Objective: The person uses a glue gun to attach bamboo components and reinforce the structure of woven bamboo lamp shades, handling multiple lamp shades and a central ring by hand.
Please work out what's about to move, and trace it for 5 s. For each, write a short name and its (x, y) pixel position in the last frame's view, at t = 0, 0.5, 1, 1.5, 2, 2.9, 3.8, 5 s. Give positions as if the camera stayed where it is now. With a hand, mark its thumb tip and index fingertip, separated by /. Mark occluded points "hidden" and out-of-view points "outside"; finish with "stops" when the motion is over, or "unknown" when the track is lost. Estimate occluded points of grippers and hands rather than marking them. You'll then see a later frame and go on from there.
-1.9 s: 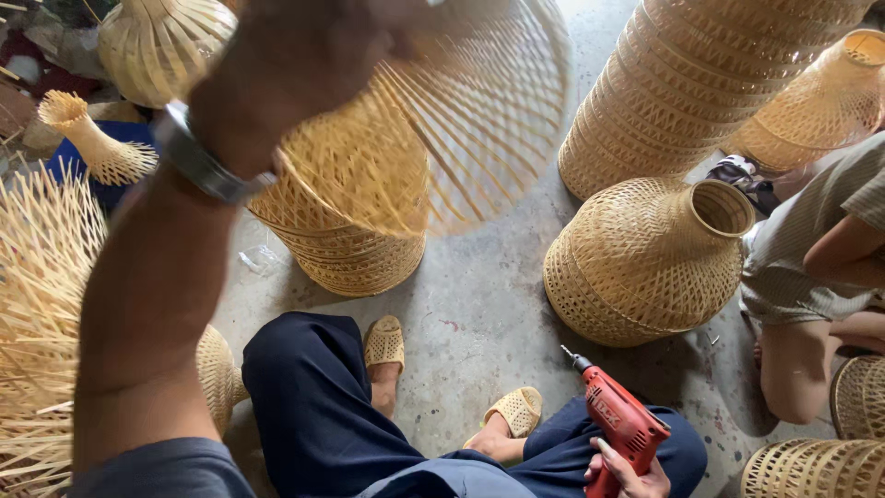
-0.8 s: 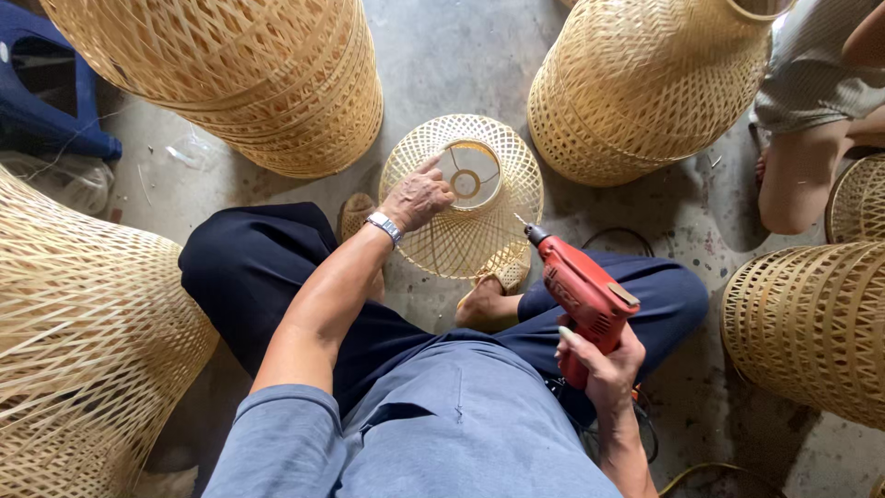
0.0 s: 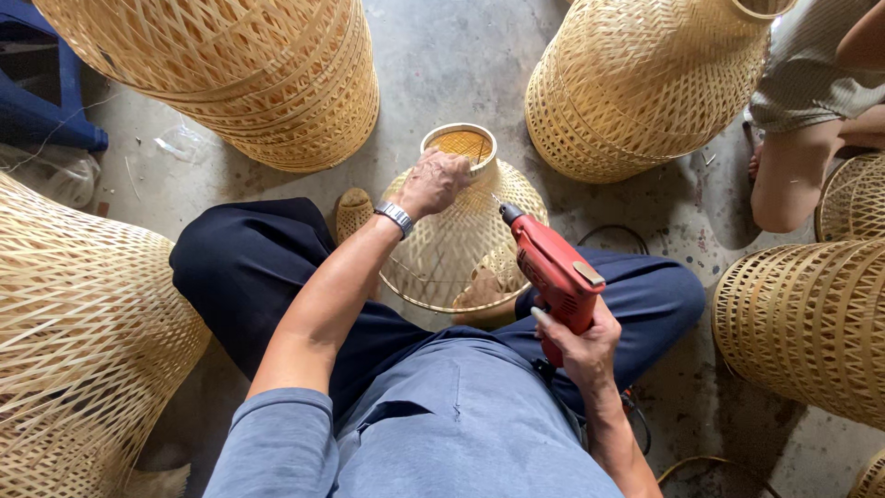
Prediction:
red electric drill: (556, 270) (535, 266) (506, 266) (503, 261) (487, 261) (512, 256) (512, 250) (606, 260)
woven bamboo lamp shade: (462, 224) (469, 227) (467, 228) (465, 227) (464, 226) (466, 224) (465, 225) (485, 186)
left hand: (465, 176)/(458, 177) (459, 182)/(452, 180) (454, 181)/(449, 178) (456, 181)/(450, 178) (456, 180)/(449, 181) (458, 180)/(449, 180) (459, 179)/(449, 181) (476, 172)/(481, 168)
right hand: (539, 315)/(552, 289) (520, 312)/(536, 282) (499, 305)/(524, 259) (498, 301)/(522, 254) (489, 301)/(518, 256) (503, 296)/(526, 255) (506, 288)/(527, 244) (586, 300)/(600, 277)

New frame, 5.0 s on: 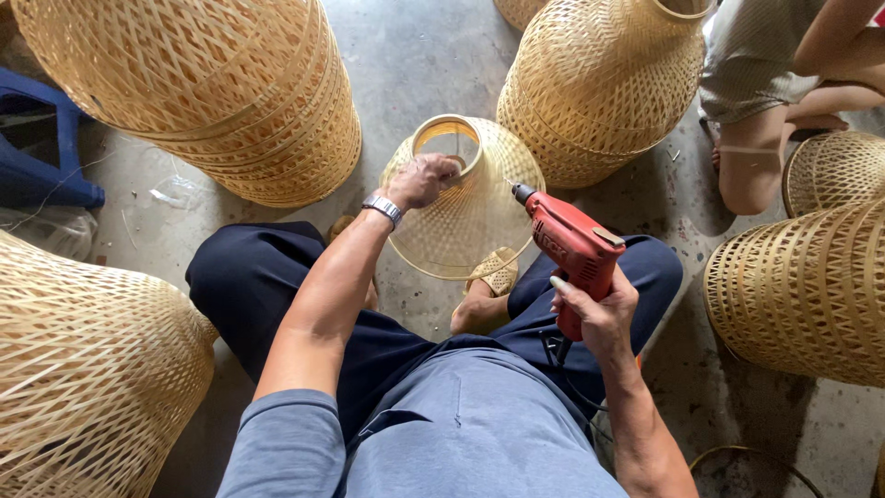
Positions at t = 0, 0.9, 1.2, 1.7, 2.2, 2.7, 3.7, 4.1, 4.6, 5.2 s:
red electric drill: (573, 242) (507, 258) (485, 262) (480, 263) (473, 261) (468, 251) (480, 257) (480, 257) (468, 252) (542, 267)
woven bamboo lamp shade: (460, 196) (436, 239) stops
left hand: (450, 184)/(455, 180) (436, 192)/(434, 193) (428, 194)/(423, 193) (426, 196)/(421, 198) (427, 196)/(418, 198) (424, 194)/(417, 196) (415, 195)/(407, 192) (416, 197)/(410, 195) (415, 199)/(409, 200) (449, 209)/(433, 207)
right hand: (559, 281)/(570, 259) (501, 299)/(518, 260) (484, 298)/(498, 255) (478, 299)/(491, 255) (473, 294)/(488, 253) (468, 289)/(481, 248) (478, 295)/(492, 252) (477, 292)/(492, 250) (466, 289)/(482, 245) (527, 308)/(542, 283)

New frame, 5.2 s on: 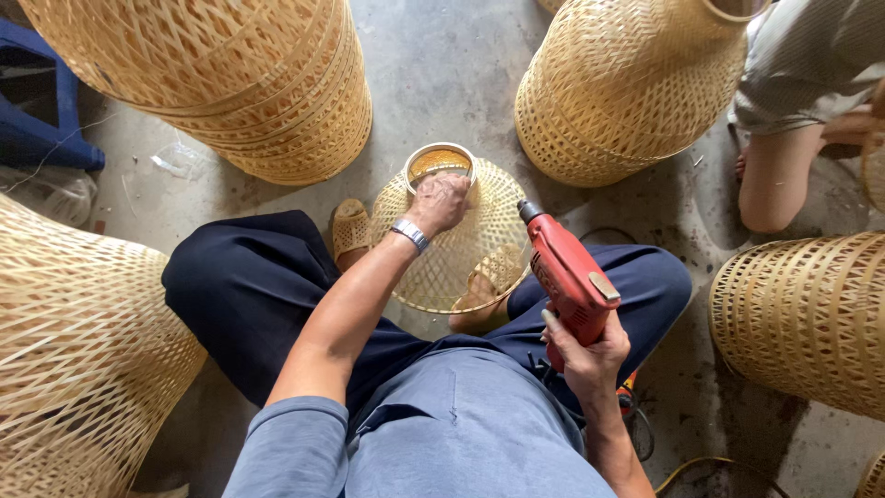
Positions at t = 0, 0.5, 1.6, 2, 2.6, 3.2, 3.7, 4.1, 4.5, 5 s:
red electric drill: (570, 277) (545, 277) (505, 268) (499, 265) (483, 263) (501, 263) (498, 265) (505, 262) (605, 280) (662, 302)
woven bamboo lamp shade: (449, 230) (443, 225) (450, 242) (448, 242) (448, 242) (449, 243) (448, 244) (454, 243) (451, 227) (488, 161)
left hand: (470, 201)/(454, 197) (449, 200)/(455, 190) (438, 193)/(433, 189) (438, 195)/(432, 192) (438, 196)/(431, 193) (439, 198)/(430, 195) (438, 199)/(431, 196) (437, 199)/(433, 196) (437, 203)/(431, 190) (487, 135)/(486, 116)
right hand: (549, 318)/(568, 293) (533, 318)/(550, 285) (500, 309)/(520, 262) (494, 304)/(514, 257) (481, 297)/(503, 254) (498, 301)/(516, 259) (493, 299)/(512, 256) (498, 299)/(516, 260) (586, 317)/(596, 295) (644, 335)/(651, 307)

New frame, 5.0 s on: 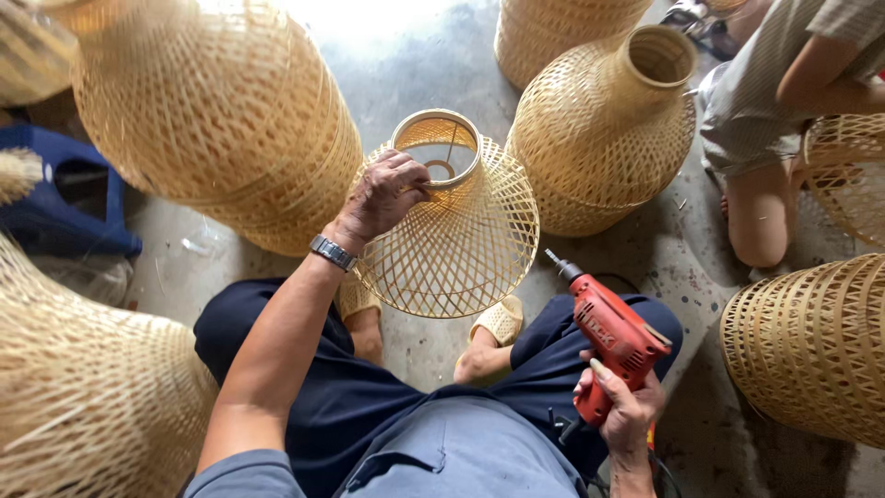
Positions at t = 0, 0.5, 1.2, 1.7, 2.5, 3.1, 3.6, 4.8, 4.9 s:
red electric drill: (615, 332) (611, 329) (598, 318) (591, 315) (574, 292) (548, 299) (548, 305) (617, 316) (590, 310)
woven bamboo lamp shade: (445, 219) (592, 100) (738, 31) (684, 79) (574, 109) stops
woven bamboo lamp shade: (194, 94) (194, 94) (194, 94) (194, 94) (194, 94) (200, 86) (188, 76) (459, 240) (453, 247)
left hand: (430, 198)/(425, 182) (534, 98)/(536, 76) (716, 15)/(703, 7) (648, 82)/(666, 61) (135, 25)/outside (148, 60)/(100, 43) (122, 27)/(87, 10) (438, 215)/(434, 211) (439, 223)/(434, 217)
right hand: (603, 366)/(608, 338) (604, 356)/(595, 344) (596, 348)/(590, 333) (588, 350)/(586, 325) (594, 325)/(555, 316) (557, 331)/(542, 310) (559, 337)/(546, 314) (604, 364)/(613, 325) (580, 360)/(588, 323)

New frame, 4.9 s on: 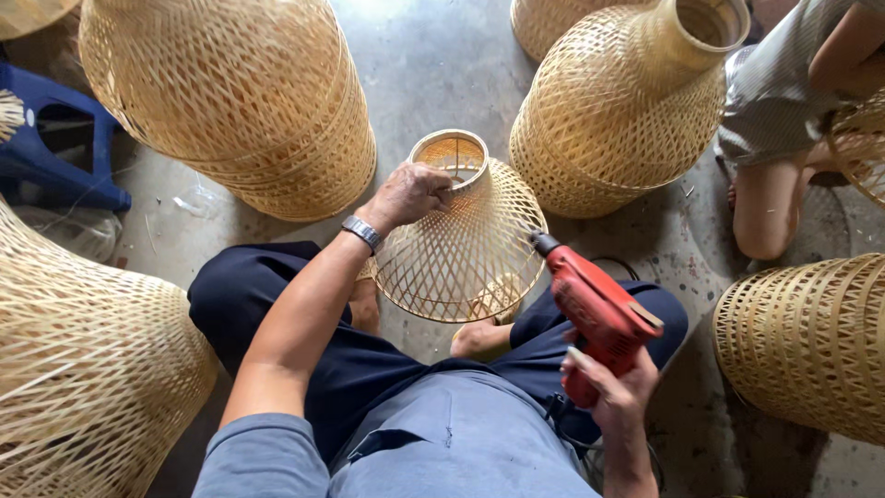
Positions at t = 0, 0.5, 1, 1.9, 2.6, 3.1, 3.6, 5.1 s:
red electric drill: (597, 307) (552, 297) (551, 299) (537, 299) (498, 291) (480, 290) stops
woven bamboo lamp shade: (458, 230) (446, 224) (442, 227) (442, 251) (446, 270) stops
left hand: (447, 205)/(443, 198) (440, 230)/(440, 232) (429, 237)/(428, 238) (435, 217)/(433, 221) (431, 218)/(427, 217) (433, 219)/(426, 219) stops
right hand: (583, 356)/(594, 320) (542, 345)/(551, 315) (542, 345)/(548, 317) (527, 345)/(538, 313) (493, 330)/(513, 285) (479, 327)/(497, 281) (476, 323)/(493, 279) (479, 319)/(495, 280)

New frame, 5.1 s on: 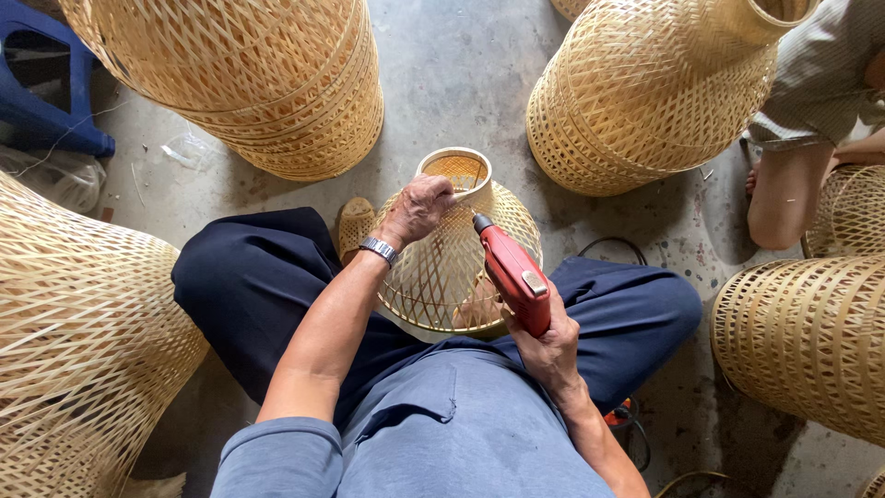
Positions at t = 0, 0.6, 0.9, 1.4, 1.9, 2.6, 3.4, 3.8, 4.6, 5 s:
red electric drill: (514, 277) (505, 270) (534, 287) (580, 297) (532, 291) (519, 281) (506, 275) (512, 270) (524, 269) (514, 265)
left hand: (453, 198)/(446, 198) (452, 200)/(445, 201) (457, 197)/(441, 203) (471, 185)/(471, 175) (461, 207)/(456, 202) (446, 197)/(443, 195) (447, 199)/(440, 198) stops
right hand: (505, 311)/(528, 272) (498, 302)/(524, 264) (521, 328)/(544, 292) (558, 336)/(582, 307) (521, 328)/(543, 294) (511, 319)/(534, 278) (502, 311)/(521, 269) (505, 309)/(526, 269) (515, 307)/(533, 270) (509, 300)/(527, 263)

